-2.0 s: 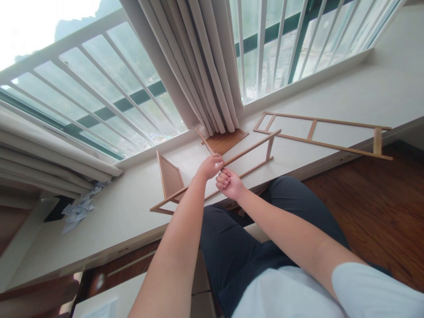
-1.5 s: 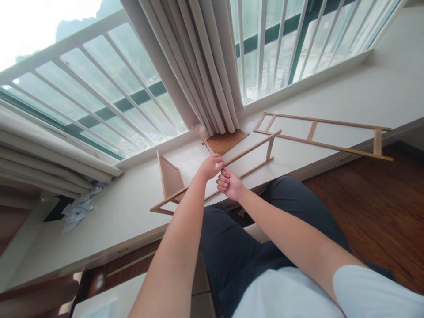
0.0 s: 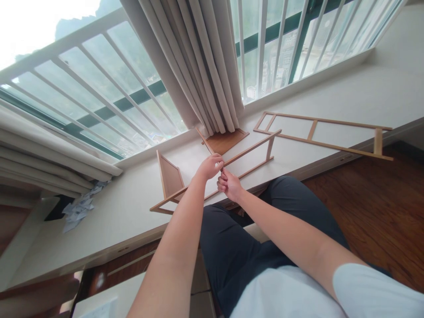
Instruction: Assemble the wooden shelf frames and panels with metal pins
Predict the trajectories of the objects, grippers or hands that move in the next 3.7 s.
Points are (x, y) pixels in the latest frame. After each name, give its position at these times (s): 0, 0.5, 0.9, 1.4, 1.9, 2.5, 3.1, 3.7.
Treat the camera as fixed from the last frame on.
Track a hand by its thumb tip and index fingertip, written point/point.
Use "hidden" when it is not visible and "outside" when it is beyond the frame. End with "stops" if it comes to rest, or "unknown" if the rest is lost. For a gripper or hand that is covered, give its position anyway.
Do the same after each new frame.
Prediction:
right hand: (223, 165)/(228, 178) (224, 171)/(227, 178) stops

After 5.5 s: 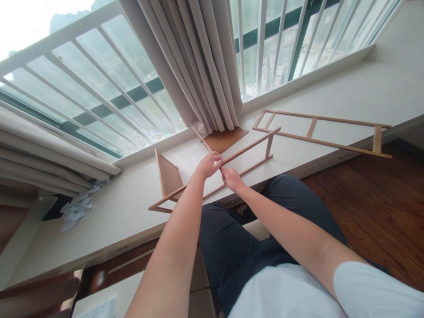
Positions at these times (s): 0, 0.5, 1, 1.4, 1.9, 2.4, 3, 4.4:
small metal screwdriver: hidden (221, 169) (221, 169) (222, 170) (221, 169) (221, 169) (224, 173) (261, 182)

